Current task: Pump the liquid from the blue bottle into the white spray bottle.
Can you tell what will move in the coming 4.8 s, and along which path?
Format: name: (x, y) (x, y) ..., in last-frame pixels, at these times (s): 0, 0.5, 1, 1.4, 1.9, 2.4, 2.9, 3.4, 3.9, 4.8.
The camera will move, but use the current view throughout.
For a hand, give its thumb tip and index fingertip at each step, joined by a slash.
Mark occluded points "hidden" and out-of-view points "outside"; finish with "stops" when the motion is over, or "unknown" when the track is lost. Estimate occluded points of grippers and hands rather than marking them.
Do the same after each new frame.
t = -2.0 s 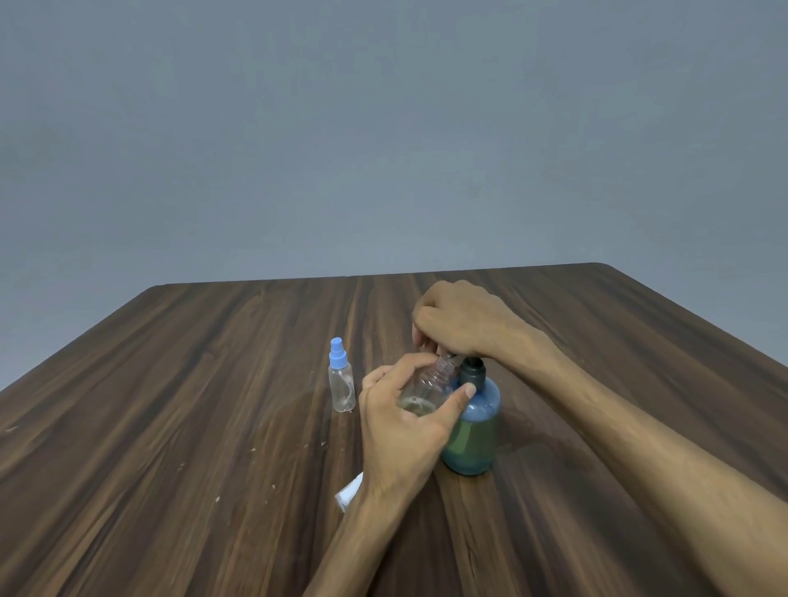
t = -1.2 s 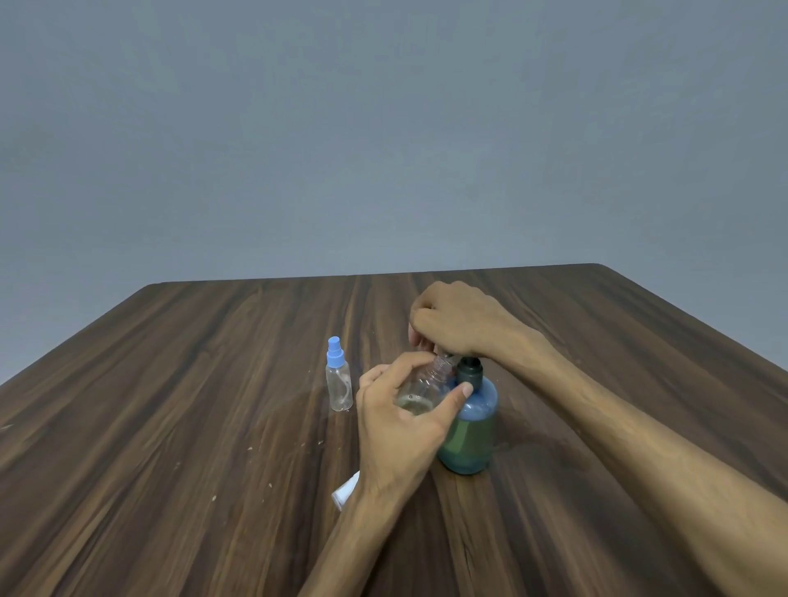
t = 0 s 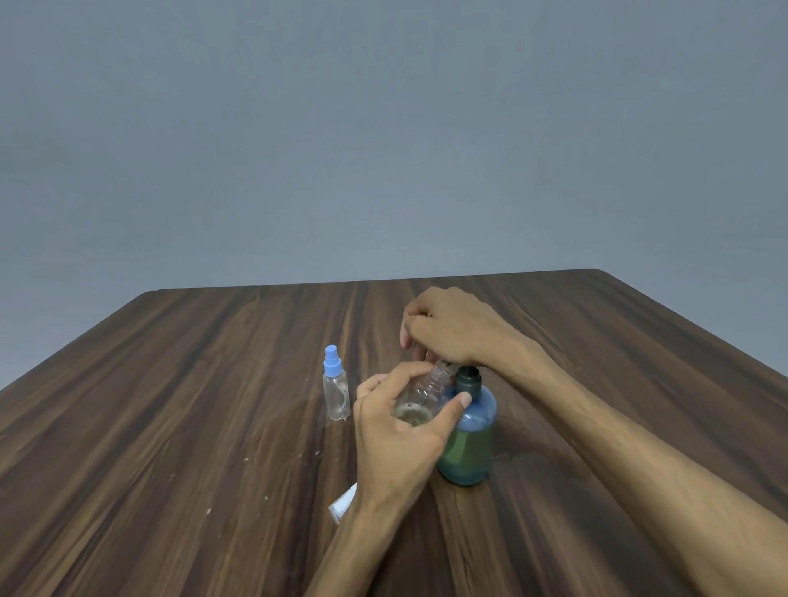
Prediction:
right hand: (413, 331)/(406, 353) (410, 329)/(412, 353) (408, 327)/(413, 359) (410, 323)/(410, 355) (411, 321)/(413, 351) (412, 328)/(413, 356) (410, 330)/(413, 359) (414, 327)/(417, 355) (412, 327)/(412, 359) (409, 313)/(410, 349)

